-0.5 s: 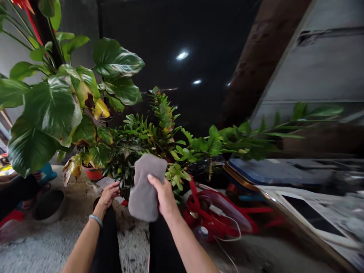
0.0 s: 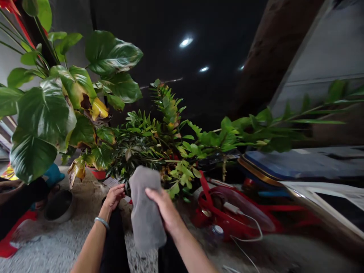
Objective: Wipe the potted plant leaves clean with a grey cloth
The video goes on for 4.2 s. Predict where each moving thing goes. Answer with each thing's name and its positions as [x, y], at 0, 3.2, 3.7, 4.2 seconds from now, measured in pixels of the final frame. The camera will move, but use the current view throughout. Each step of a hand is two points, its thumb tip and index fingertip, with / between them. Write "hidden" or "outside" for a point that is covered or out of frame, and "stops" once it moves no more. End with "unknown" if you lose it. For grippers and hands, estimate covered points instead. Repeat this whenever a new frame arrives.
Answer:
grey cloth: [146, 209] [126, 174] [152, 173] [152, 184]
right hand: [146, 188]/[145, 189] [125, 173]/[122, 171] [155, 165]/[154, 165] [152, 174]/[153, 171]

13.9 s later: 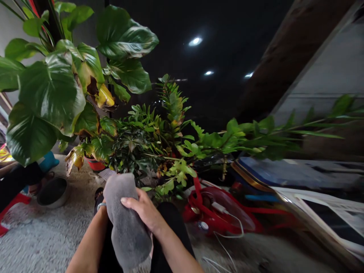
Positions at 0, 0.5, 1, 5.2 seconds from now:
grey cloth: [126, 220] [132, 219] [139, 216] [133, 196]
right hand: [121, 199]/[121, 194] [129, 204]/[128, 197] [136, 200]/[136, 195] [131, 188]/[131, 190]

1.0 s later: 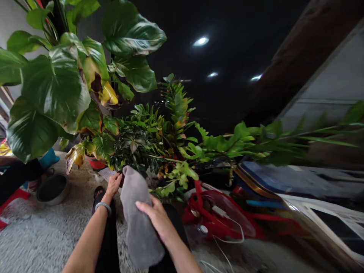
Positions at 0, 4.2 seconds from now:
grey cloth: [140, 217] [133, 197]
left hand: [122, 175]/[120, 181] [125, 179]/[126, 177]
right hand: [138, 201]/[137, 196] [132, 189]/[132, 190]

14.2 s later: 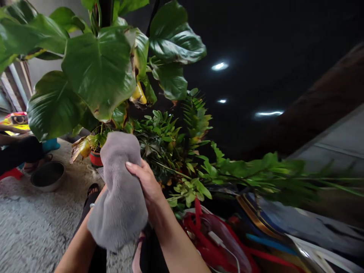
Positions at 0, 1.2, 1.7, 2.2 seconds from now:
grey cloth: [119, 193] [133, 187] [146, 195] [164, 208]
right hand: [125, 163]/[124, 158] [135, 175]/[135, 169] [145, 188]/[145, 179] [170, 190]/[167, 185]

